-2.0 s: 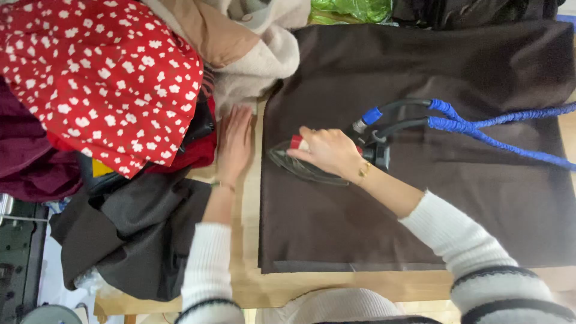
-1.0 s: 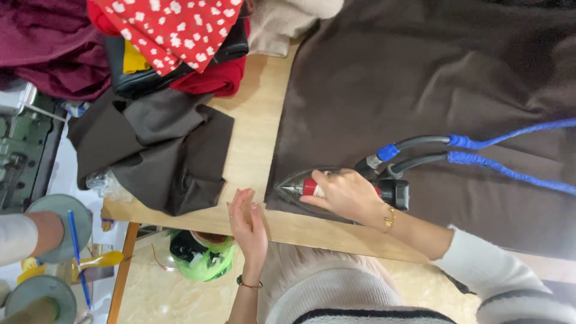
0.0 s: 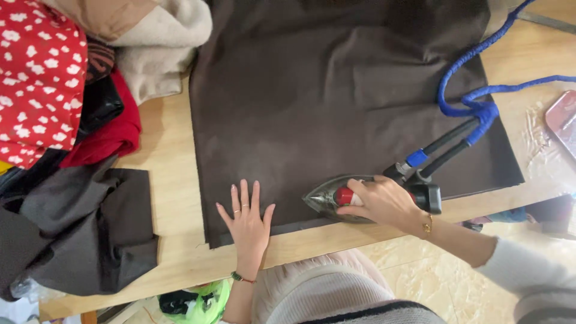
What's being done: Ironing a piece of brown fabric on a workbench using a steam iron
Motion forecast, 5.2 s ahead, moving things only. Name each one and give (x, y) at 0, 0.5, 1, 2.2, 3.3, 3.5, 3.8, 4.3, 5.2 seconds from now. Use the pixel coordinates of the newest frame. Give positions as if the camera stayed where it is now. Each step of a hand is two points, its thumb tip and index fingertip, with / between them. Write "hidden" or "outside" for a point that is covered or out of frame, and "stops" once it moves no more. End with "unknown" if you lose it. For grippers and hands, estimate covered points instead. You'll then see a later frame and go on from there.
steam iron with blue hoses: (369, 198) (377, 124) (417, 180) (442, 172) (394, 151) (400, 143) (405, 152) (433, 184) (418, 147)
large brown fabric piece: (347, 103) (347, 103) (347, 103) (347, 103) (335, 111) (329, 111) (322, 111) (314, 112) (351, 122)
left hand: (274, 205)/(257, 184) (273, 206)/(257, 183) (319, 184)/(302, 161) (302, 193)/(285, 173) (240, 211)/(212, 201) unknown
right hand: (341, 214)/(352, 189) (344, 118)/(367, 105) (383, 199)/(401, 178) (413, 194)/(420, 165) (358, 152)/(379, 134) (368, 143)/(381, 122) (377, 157)/(377, 132) (410, 192)/(410, 170) (390, 143)/(404, 126)

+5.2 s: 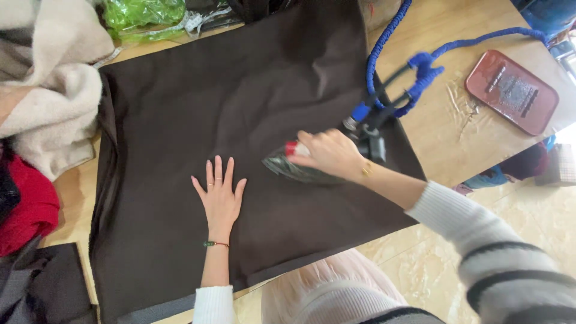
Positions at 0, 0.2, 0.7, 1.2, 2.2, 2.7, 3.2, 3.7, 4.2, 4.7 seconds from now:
steam iron with blue hoses: (322, 158) (300, 132) (326, 200) (284, 124) (299, 143) (295, 144) (264, 141) (256, 110) (321, 214) (321, 198)
left hand: (246, 180)/(233, 160) (246, 179)/(232, 160) (262, 213)/(256, 203) (309, 255)/(304, 234) (321, 258)/(327, 253) (304, 244)/(296, 224) (295, 224)/(278, 200) (285, 224)/(278, 212) (261, 246)/(259, 240) (247, 228)/(232, 208)
right hand: (292, 162)/(305, 141) (267, 133)/(284, 113) (291, 214)/(310, 190) (249, 125)/(267, 103) (266, 145)/(288, 127) (259, 146)/(280, 131) (224, 148)/(246, 128) (213, 98)/(241, 90) (292, 232)/(312, 209) (290, 214)/(306, 186)

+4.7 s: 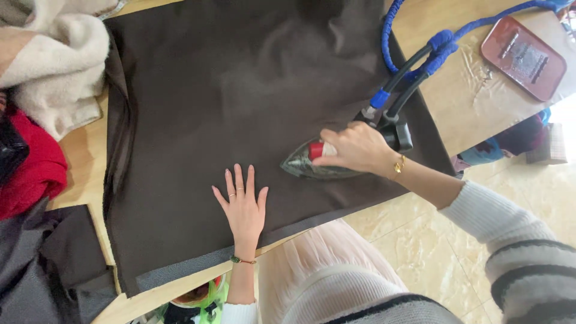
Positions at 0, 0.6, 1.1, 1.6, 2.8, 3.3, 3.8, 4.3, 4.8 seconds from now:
steam iron with blue hoses: (346, 153) (370, 151) (362, 131) (357, 138) (378, 107) (373, 133) (338, 64) (379, 140) (340, 71)
large brown fabric piece: (261, 126) (261, 126) (261, 126) (259, 95) (236, 115) (245, 112) (251, 102) stops
left hand: (268, 187)/(252, 167) (271, 116)/(258, 95) (186, 58)/(181, 42) (168, 29)/(155, 17) (125, 240)/(73, 267) (113, 256)/(98, 266) (266, 183)/(244, 166) (270, 188)/(241, 178) (361, 207)/(343, 181)
right hand: (315, 169)/(330, 143) (338, 157)/(355, 135) (332, 144)/(350, 125) (329, 149)/(349, 133) (356, 110)/(376, 93) (344, 142)/(362, 118) (305, 59)/(324, 44) (352, 151)/(364, 126) (308, 66)/(327, 50)

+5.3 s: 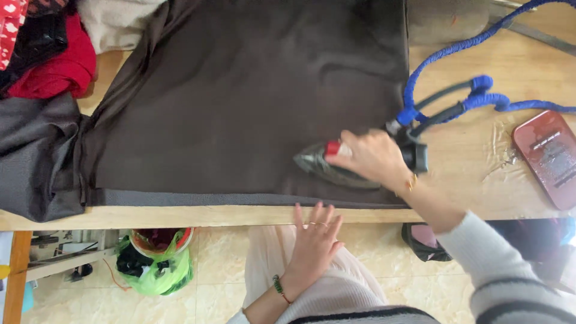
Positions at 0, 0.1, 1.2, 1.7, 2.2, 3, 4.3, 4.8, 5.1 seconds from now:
steam iron with blue hoses: (358, 162) (360, 174) (295, 165) (298, 168) (272, 103) (286, 148) (381, 99) (380, 87) (384, 143)
left hand: (340, 242)/(340, 216) (344, 243)/(345, 219) (337, 249)/(338, 232) (316, 250)/(320, 234) (283, 246)/(287, 231) (271, 248)/(278, 230) (313, 216)/(313, 191) (358, 226)/(366, 200) (345, 248)/(358, 223)
right hand: (328, 159)/(351, 143) (329, 174)/(353, 156) (259, 169)/(283, 152) (267, 181)/(289, 157) (237, 92)/(265, 81) (254, 152)/(274, 132) (354, 93)/(379, 76) (352, 72)/(373, 67) (353, 144)/(373, 127)

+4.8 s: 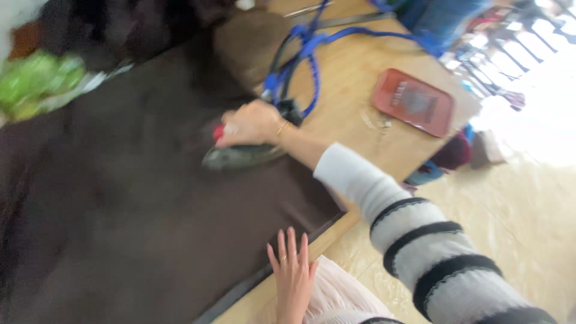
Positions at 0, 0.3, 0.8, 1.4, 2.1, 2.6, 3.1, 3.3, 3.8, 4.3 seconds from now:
steam iron with blue hoses: (250, 141) (283, 187) (288, 195) (247, 148) (249, 183) (190, 130) (235, 164) (285, 195) (294, 222) (166, 205)
left hand: (315, 261)/(305, 237) (321, 283)/(316, 255) (300, 287)/(306, 258) (293, 307)/(298, 279) (268, 258)/(253, 229) (265, 250)/(245, 225) (257, 263)/(256, 254) (245, 263)/(244, 259) (221, 255)/(198, 236) (201, 281)/(166, 270)
right hand: (216, 147)/(234, 128) (256, 209)/(266, 178) (256, 212)/(274, 183) (212, 144)/(235, 127) (214, 196)/(232, 172) (147, 133)/(172, 115) (207, 178)/(223, 154) (265, 212)/(276, 185) (272, 250)/(283, 219) (123, 222)/(147, 192)

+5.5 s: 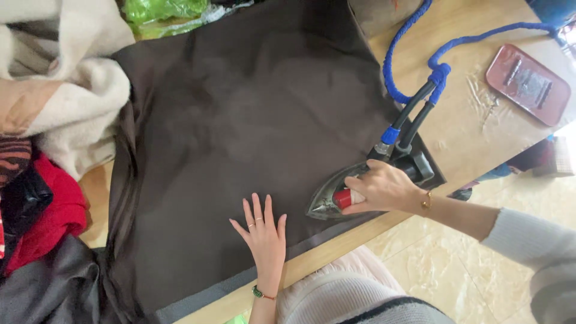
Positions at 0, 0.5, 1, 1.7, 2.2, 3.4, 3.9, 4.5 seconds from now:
steam iron with blue hoses: (367, 189) (312, 117) (288, 86) (378, 167) (393, 164) (365, 119) (399, 166) (403, 171)
left hand: (284, 214)/(269, 196) (290, 217)/(273, 198) (291, 218)/(272, 198) (291, 218)/(271, 198) (292, 219)/(272, 200) (321, 219)/(298, 204) (317, 211)/(295, 196) (315, 212)/(294, 199)
right hand: (342, 213)/(355, 186) (281, 120)/(302, 99) (256, 87)/(278, 71) (357, 182)/(370, 157) (371, 182)/(385, 158) (339, 129)/(354, 106) (374, 185)/(386, 158) (389, 180)/(394, 168)

